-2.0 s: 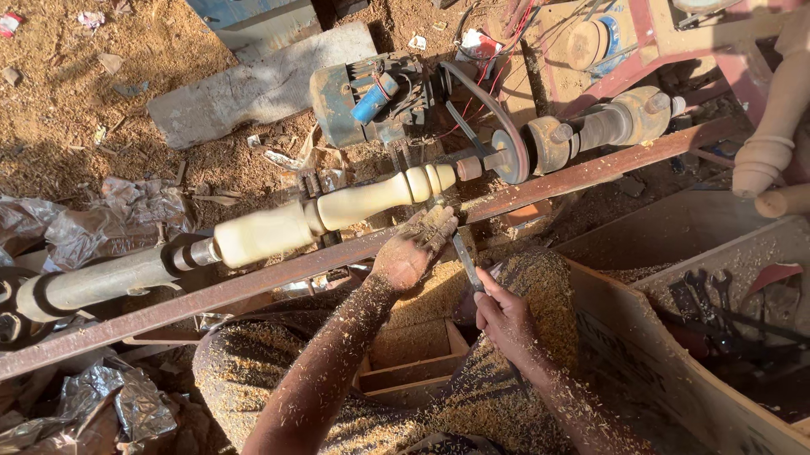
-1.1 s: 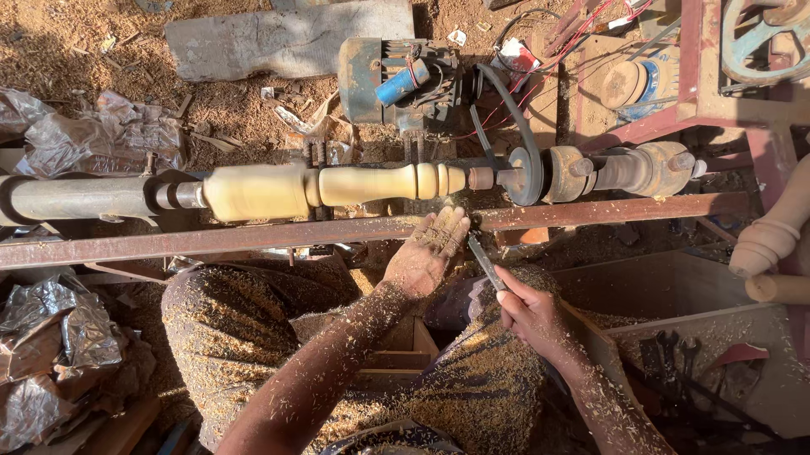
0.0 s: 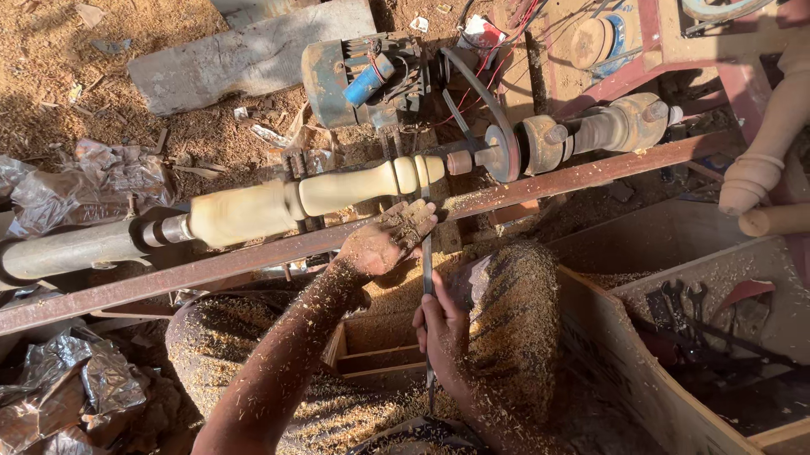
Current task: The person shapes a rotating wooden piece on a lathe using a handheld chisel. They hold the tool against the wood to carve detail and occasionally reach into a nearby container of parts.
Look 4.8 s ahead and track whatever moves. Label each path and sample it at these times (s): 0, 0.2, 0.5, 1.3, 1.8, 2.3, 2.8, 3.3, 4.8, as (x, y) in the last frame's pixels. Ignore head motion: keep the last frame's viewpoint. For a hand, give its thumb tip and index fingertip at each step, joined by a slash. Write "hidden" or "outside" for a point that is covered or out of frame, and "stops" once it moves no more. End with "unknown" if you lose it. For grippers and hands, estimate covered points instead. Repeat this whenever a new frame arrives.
long flat metal chisel: (428, 288) (430, 287) (450, 283) (495, 266) (503, 260) (507, 256) (511, 252) (514, 252) (506, 257)
left hand: (415, 245)/(436, 212) (386, 205)/(422, 198) (408, 226)/(434, 207) (442, 249)/(454, 205) (453, 246)/(456, 204) (451, 241)/(457, 203) (456, 247)/(457, 203) (456, 247)/(459, 205) (444, 244)/(456, 203)
right hand: (429, 301)/(434, 273) (432, 301)/(437, 272) (452, 298)/(454, 269) (504, 278)/(491, 249) (512, 266)/(497, 244) (515, 263)/(499, 240) (519, 258)/(501, 236) (522, 257)/(505, 235) (513, 261)/(499, 238)

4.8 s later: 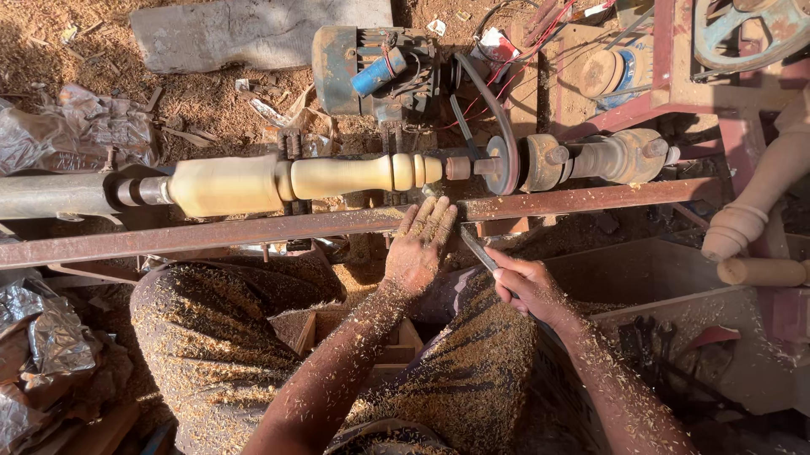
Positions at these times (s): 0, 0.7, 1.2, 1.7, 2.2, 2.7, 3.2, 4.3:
long flat metal chisel: (492, 268) (477, 277) (463, 281) (440, 285) (410, 285) (414, 288) (466, 288) (439, 299)
left hand: (432, 245)/(451, 205) (422, 243)/(450, 208) (423, 244)/(447, 212) (365, 266)/(393, 226) (371, 230)/(390, 206) (386, 208)/(422, 201) (426, 272)/(444, 242) (423, 267)/(445, 231)
right hand: (499, 272)/(488, 248) (483, 288)/(475, 260) (469, 295)/(465, 265) (443, 299)/(448, 270) (407, 296)/(420, 269) (402, 292)/(423, 268) (467, 299)/(469, 275) (441, 315)/(446, 283)

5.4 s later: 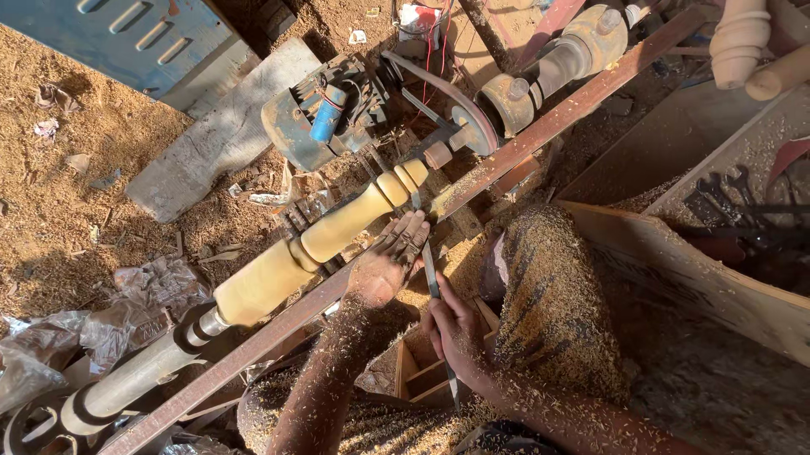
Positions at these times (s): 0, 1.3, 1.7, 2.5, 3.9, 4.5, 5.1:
long flat metal chisel: (434, 289) (493, 265) (503, 261) (514, 252) (516, 196) (518, 193) (516, 208)
left hand: (421, 259)/(424, 223) (459, 245)/(448, 209) (459, 247)/(451, 209) (465, 242)/(457, 204) (474, 223)/(453, 190) (467, 228)/(453, 190) (458, 230)/(451, 191)
right hand: (437, 304)/(440, 272) (502, 276)/(488, 247) (512, 268)/(495, 241) (519, 257)/(506, 249) (528, 203)/(512, 186) (532, 198)/(513, 180) (528, 217)/(514, 197)

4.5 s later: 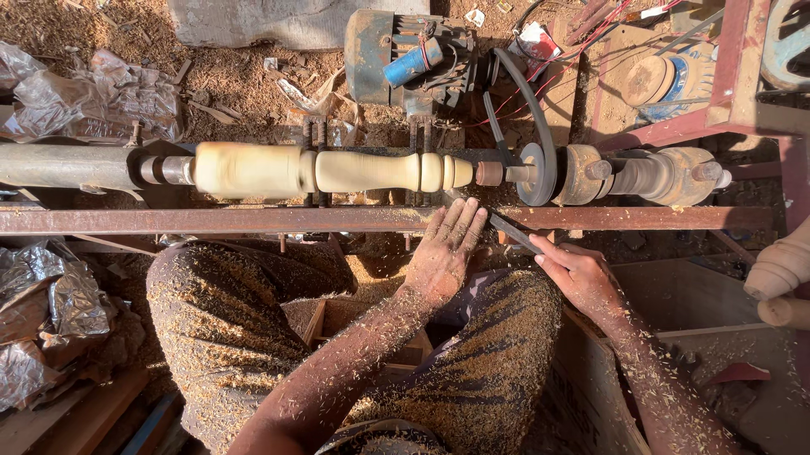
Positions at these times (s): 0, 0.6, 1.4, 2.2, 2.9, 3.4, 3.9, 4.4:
long flat metal chisel: (533, 249) (523, 261) (495, 278) (471, 289) (445, 288) (427, 279) (417, 274) (415, 278)
left hand: (467, 248)/(481, 207) (461, 245)/(480, 208) (449, 245)/(475, 211) (459, 251)/(468, 216) (442, 243)/(459, 214) (407, 228)/(411, 213) (392, 224)/(397, 212) (397, 203)/(415, 196)
right hand: (540, 260)/(535, 234) (526, 274)/(525, 249) (494, 292)/(500, 269) (466, 297)/(478, 276) (440, 301)/(454, 271) (425, 297)/(442, 269) (420, 295)/(438, 268) (410, 292)/(435, 266)

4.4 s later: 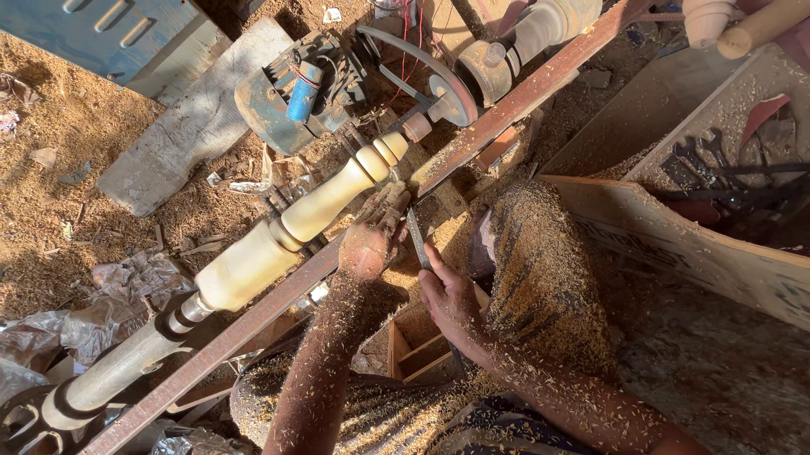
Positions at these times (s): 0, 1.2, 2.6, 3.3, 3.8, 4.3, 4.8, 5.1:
long flat metal chisel: (425, 264) (421, 271) (421, 267) (432, 269) (450, 270) (451, 266) (446, 263) (456, 260)
left hand: (373, 218)/(381, 202) (356, 231)/(362, 213) (387, 215)/(390, 204) (414, 231)/(404, 202) (424, 250)/(405, 213) (418, 236)/(399, 210) (401, 233)/(383, 232) (403, 231)/(384, 235)
right hand: (423, 278)/(429, 243) (418, 279)/(425, 248) (420, 277)/(425, 248) (428, 283)/(431, 249) (456, 272)/(445, 249) (447, 278)/(443, 244) (446, 265)/(440, 232) (454, 258)/(450, 225)

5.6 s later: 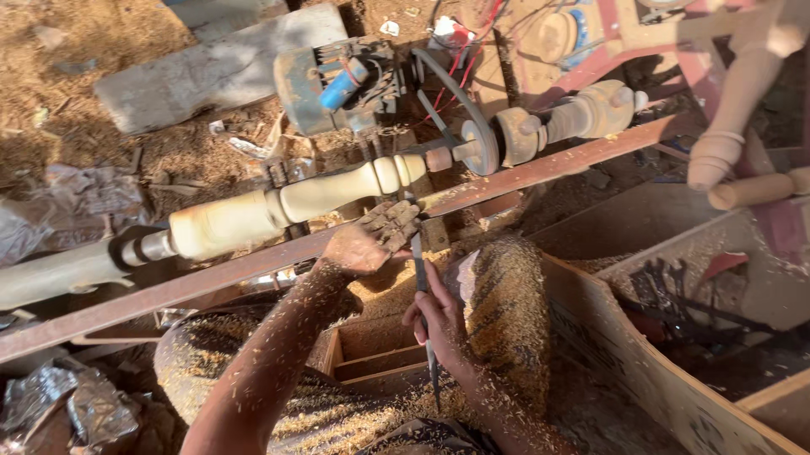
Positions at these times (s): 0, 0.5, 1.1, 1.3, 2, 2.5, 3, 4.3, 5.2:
long flat metal chisel: (423, 289) (404, 288) (402, 286) (401, 285) (393, 289) (389, 290) (387, 286) (392, 289) (439, 307)
left hand: (385, 245)/(363, 243) (390, 259)/(365, 253) (387, 253)/(394, 226) (384, 251)/(387, 227) (372, 254)/(373, 239) (357, 253)/(362, 242) (311, 252)/(324, 247) (372, 248)/(377, 223) (404, 276)/(415, 235)
right hand: (421, 295)/(423, 262) (400, 292)/(405, 263) (399, 292)/(404, 264) (397, 291)/(404, 263) (386, 294)/(397, 264) (385, 293)/(396, 262) (381, 289)/(394, 260) (387, 290)/(400, 261) (445, 324)/(439, 292)

